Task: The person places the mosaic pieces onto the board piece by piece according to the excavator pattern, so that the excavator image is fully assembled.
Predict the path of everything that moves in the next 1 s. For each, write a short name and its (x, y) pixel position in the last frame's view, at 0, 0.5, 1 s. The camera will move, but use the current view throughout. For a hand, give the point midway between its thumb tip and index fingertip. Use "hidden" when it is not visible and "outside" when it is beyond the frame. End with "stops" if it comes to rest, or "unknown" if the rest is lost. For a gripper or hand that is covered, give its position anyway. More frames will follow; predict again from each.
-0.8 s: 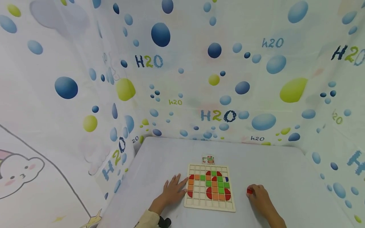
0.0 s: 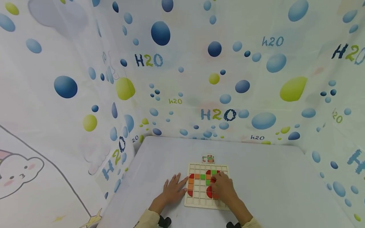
red mosaic piece: (213, 181) (194, 189) hidden
right hand: (206, 182) (188, 193) unknown

